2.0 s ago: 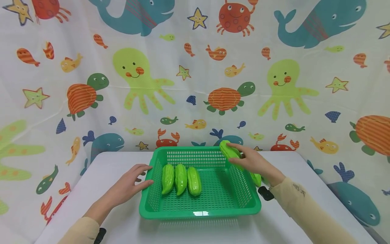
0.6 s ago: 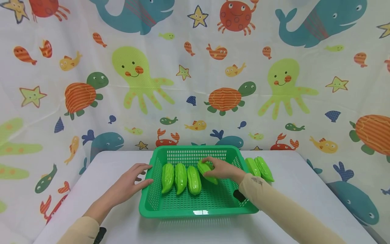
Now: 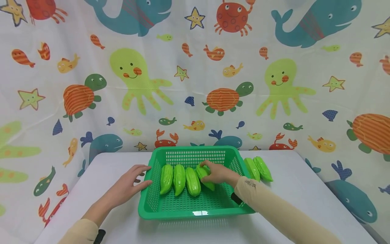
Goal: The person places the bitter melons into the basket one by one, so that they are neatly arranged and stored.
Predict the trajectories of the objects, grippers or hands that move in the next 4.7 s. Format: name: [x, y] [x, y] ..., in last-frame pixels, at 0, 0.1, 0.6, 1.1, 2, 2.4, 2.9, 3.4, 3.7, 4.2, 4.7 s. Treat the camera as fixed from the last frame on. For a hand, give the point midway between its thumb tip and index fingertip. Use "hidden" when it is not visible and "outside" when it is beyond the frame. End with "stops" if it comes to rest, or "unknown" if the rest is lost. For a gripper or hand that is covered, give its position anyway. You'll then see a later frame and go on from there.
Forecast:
right hand: [197, 175] [197, 175] [203, 169] [216, 153] [249, 147] [258, 152] [259, 160] [257, 166] [256, 166] [256, 167] [260, 162]

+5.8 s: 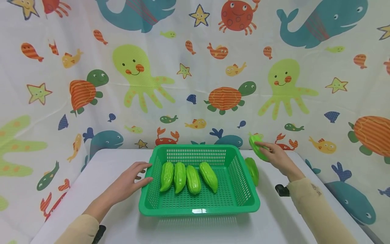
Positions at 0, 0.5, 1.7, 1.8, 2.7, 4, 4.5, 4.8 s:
green bitter melon: [259, 147] [256, 147] [220, 157] [219, 158] [218, 176] stops
right hand: [254, 147] [248, 148] [211, 158] [210, 159] [209, 176] [211, 171] [218, 150] [233, 143]

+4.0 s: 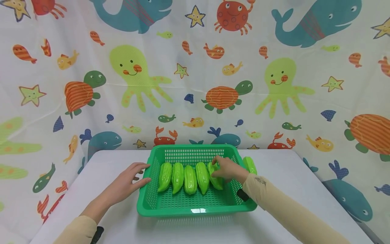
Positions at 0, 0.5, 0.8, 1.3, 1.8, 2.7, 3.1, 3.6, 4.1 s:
right hand: [208, 171] [216, 150] [230, 142] [246, 147] [248, 160] [245, 166] [245, 166] [244, 165] [248, 161]

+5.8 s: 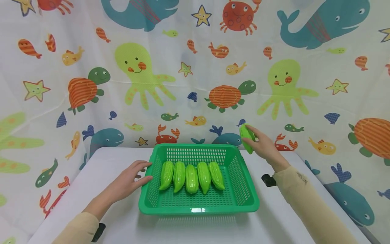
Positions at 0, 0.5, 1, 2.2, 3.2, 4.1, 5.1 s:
green bitter melon: [247, 138] [242, 133] [235, 133] [224, 140] [217, 143] [211, 148] [203, 156]
right hand: [242, 132] [238, 125] [232, 128] [218, 136] [212, 140] [206, 145] [198, 153]

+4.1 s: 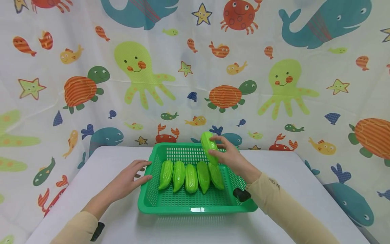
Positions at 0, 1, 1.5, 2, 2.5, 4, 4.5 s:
green bitter melon: [210, 148] [203, 155] [199, 157] [188, 171] [184, 174] [217, 161] [222, 167]
right hand: [206, 145] [198, 153] [194, 155] [183, 169] [178, 173] [212, 157] [215, 164]

